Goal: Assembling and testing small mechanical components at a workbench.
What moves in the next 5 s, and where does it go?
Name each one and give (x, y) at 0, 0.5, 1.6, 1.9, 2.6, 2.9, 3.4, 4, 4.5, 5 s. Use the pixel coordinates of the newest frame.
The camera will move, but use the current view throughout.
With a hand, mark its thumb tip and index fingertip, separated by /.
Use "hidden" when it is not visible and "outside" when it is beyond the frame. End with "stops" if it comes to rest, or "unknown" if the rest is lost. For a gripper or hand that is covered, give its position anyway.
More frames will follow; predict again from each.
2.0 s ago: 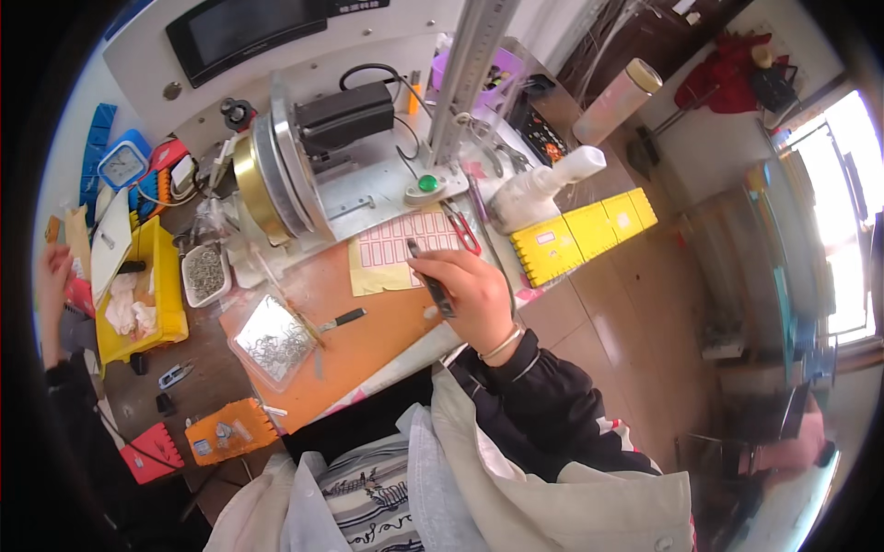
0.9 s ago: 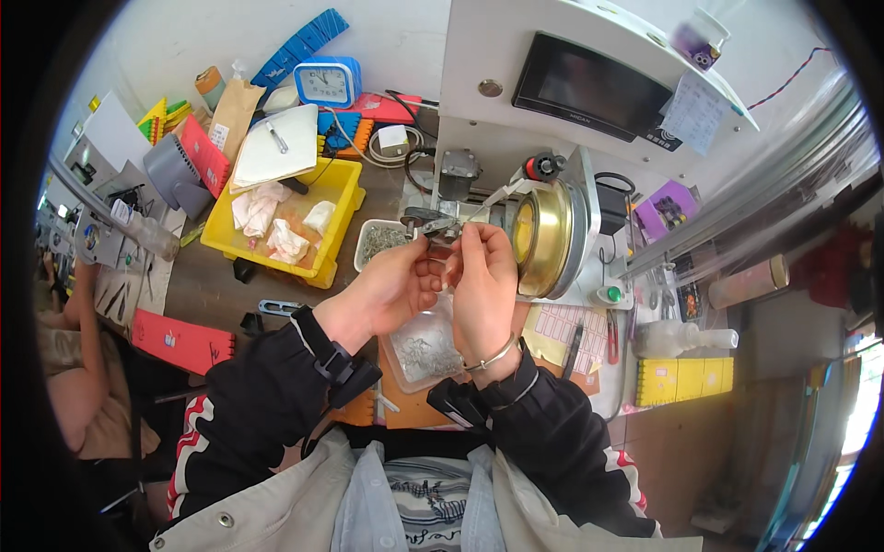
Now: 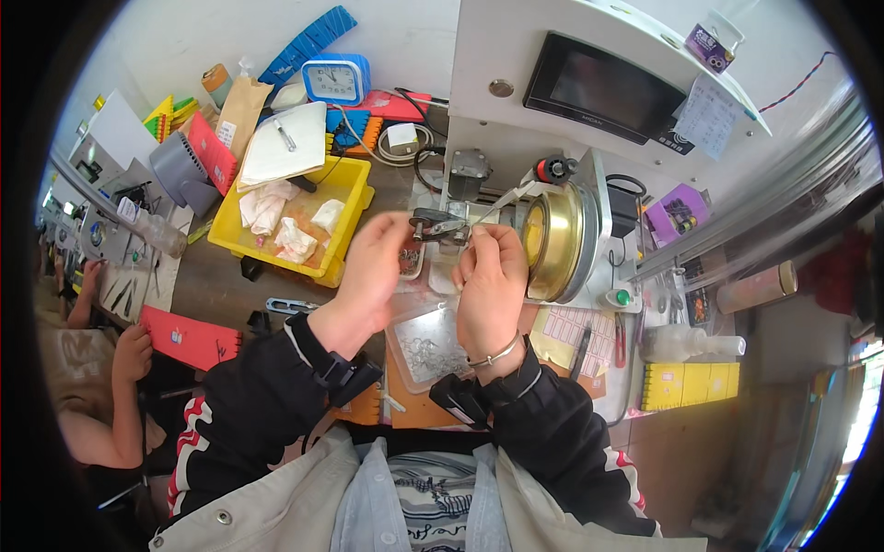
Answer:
red thread snips: (619, 341) (619, 341) (619, 341) (619, 341) (619, 341) (619, 341) (628, 332) (561, 353) (489, 337) (492, 333)
small fishing hook with line: (472, 232) (473, 232) (471, 286) (472, 284) (469, 287) (468, 294) (470, 289) (478, 290) (480, 294) (482, 296)
left hand: (406, 212)/(415, 217) (568, 144)/(575, 147) (440, 309)/(450, 275) (451, 292)/(456, 274) (452, 291)/(459, 284) (453, 295)/(460, 290) (451, 291)/(457, 288) (457, 299)/(458, 297) (458, 305)/(462, 298) (461, 309)/(464, 300)
right hand: (479, 226)/(473, 234) (476, 225)/(470, 234) (478, 290)/(483, 290) (479, 289)/(484, 289) (467, 303)/(475, 288) (593, 368)/(599, 357) (627, 341)/(633, 342) (580, 351)/(520, 395) (509, 313)/(467, 374) (509, 313)/(470, 370)

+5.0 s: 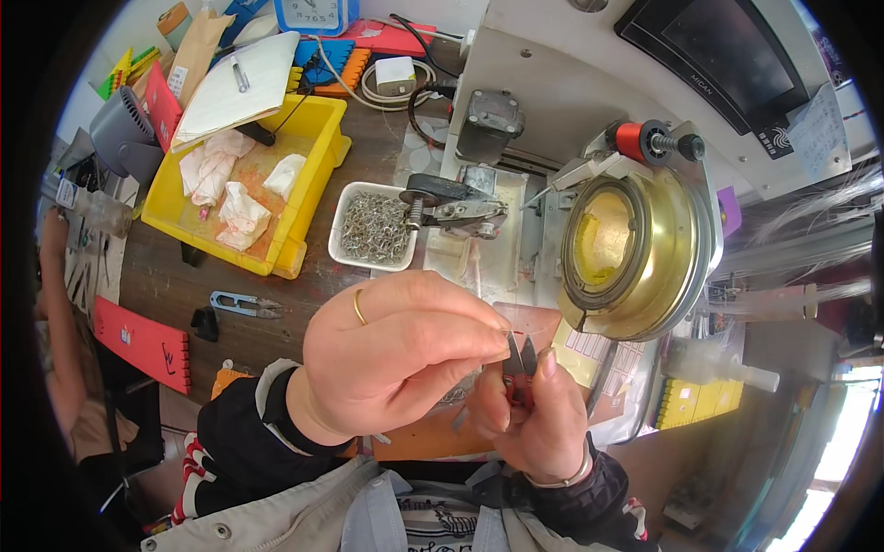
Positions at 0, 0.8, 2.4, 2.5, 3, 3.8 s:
red thread snips: (519, 375) (588, 416) hidden hidden hidden hidden
small white glue bottle: (756, 377) (756, 377) (646, 416) (644, 415) (636, 402) (631, 395)
left hand: (479, 346)/(490, 342) (480, 334)/(489, 337) (468, 369)/(492, 356) (468, 372)/(493, 360) (474, 382)/(495, 360) (468, 386)/(500, 360)
right hand: (546, 347)/(482, 418) (617, 397)/(549, 388) (658, 498)/(672, 409) (658, 498)/(673, 410) (658, 499)/(663, 410) (654, 496)/(657, 406)

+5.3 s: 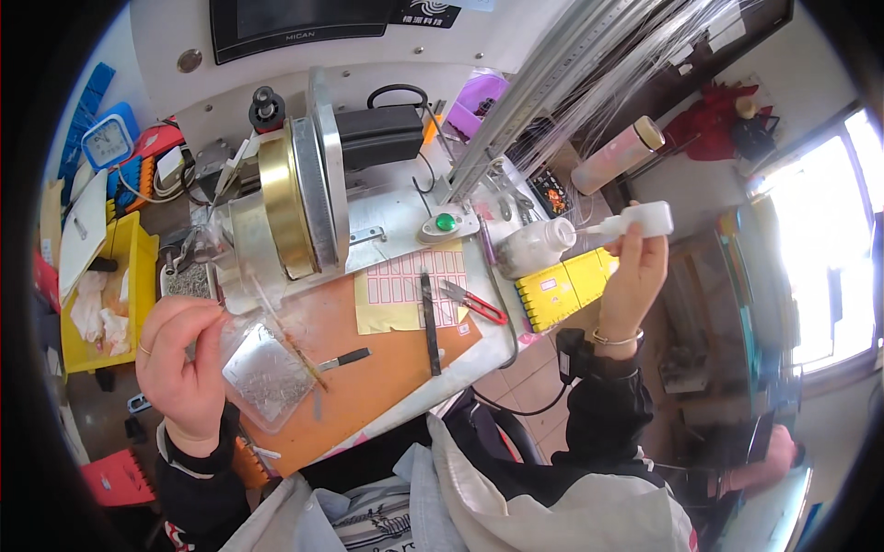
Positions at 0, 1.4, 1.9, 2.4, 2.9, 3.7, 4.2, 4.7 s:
black utility knife: (430, 323) (452, 310) (267, 335) (269, 341) (289, 348) (437, 320) stops
small white glue bottle: (638, 221) (582, 216) stops
small fishing hook with line: (228, 310) (236, 303) (249, 307) (240, 309) (253, 319) hidden hidden hidden
left hand: (215, 317)/(209, 313) (230, 325)/(219, 318) (246, 341)/(229, 329) (244, 335)/(223, 321) (255, 355)/(248, 325) (254, 348)/(256, 324) (200, 398)/(194, 387) (77, 311)/(95, 269)
right hand: (633, 224)/(630, 208) (534, 293)/(509, 318) (336, 388)/(335, 366) (321, 394)/(318, 369) (331, 375)/(343, 371) (469, 344)/(466, 303) (431, 364)/(417, 334) (303, 495)/(274, 465)

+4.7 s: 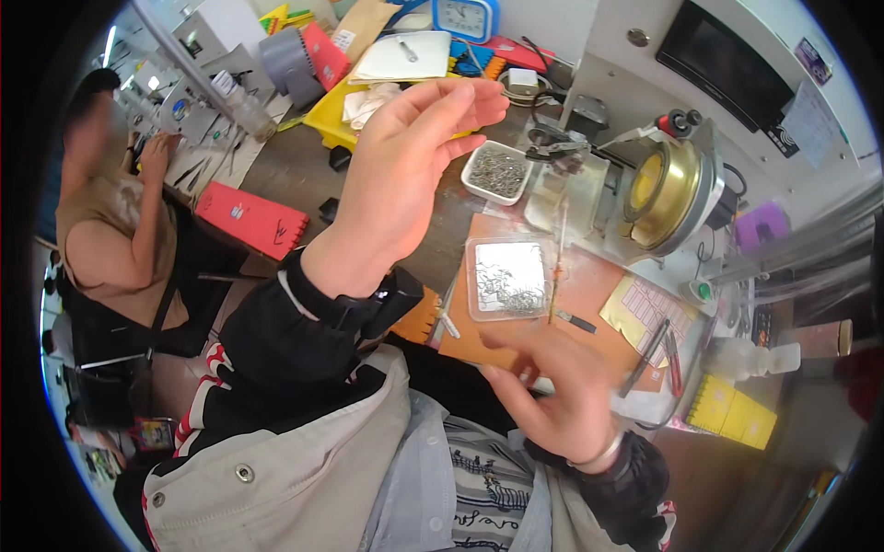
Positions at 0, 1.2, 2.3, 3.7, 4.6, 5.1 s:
left hand: (460, 89)/(491, 86) (509, 301)/(516, 285) (411, 137)/(421, 166) (438, 227)/(427, 232) (344, 425)/(332, 366) (347, 442)/(343, 425)
right hand: (482, 375)/(494, 336) (342, 361)/(331, 339) (335, 375)/(340, 358) (362, 341)/(375, 352) (328, 431)/(326, 400) (384, 414)/(376, 384)

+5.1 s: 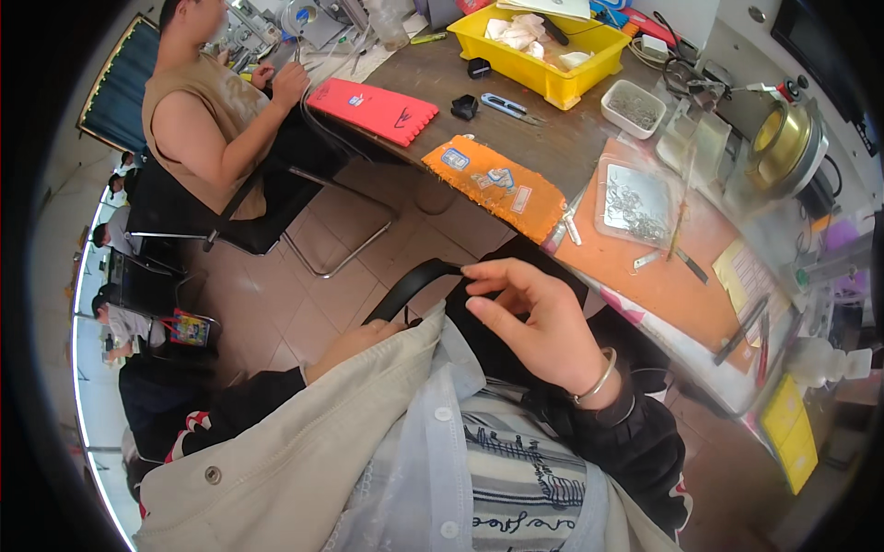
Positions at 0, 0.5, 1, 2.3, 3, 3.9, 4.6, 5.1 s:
left hand: (402, 356)/(404, 338) (406, 364)/(404, 348) (425, 351)/(423, 339) (418, 334)/(419, 322) (381, 331)/(386, 322) (727, 446)/(778, 390) (619, 454)/(639, 458) (699, 421)/(734, 371)
right hand: (474, 307)/(474, 273) (525, 334)/(517, 308) (546, 328)/(532, 310) (530, 311)/(523, 293) (697, 232)/(682, 199) (708, 247)/(710, 236) (839, 185)/(823, 184) (791, 148)/(776, 159)

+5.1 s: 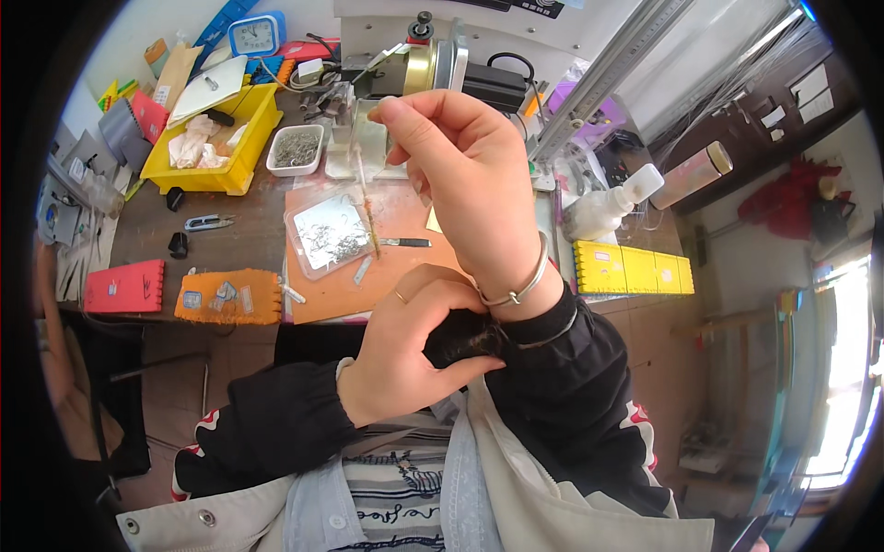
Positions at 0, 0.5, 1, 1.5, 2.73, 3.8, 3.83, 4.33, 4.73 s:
left hand: (490, 360)/(478, 309) (489, 360)/(466, 330) (459, 330)/(427, 302) (472, 398)/(451, 360) (487, 390)/(494, 309) (399, 441)/(406, 424) (397, 440)/(405, 424) (387, 430)/(407, 416) (381, 428)/(409, 412)
right hand: (381, 110)/(382, 127) (380, 118)/(373, 131) (402, 204)/(381, 196) (450, 321)/(425, 265) (460, 374)/(503, 288) (493, 436)/(517, 416) (492, 441)/(517, 421) (504, 482)/(506, 484) (505, 465)/(505, 467)

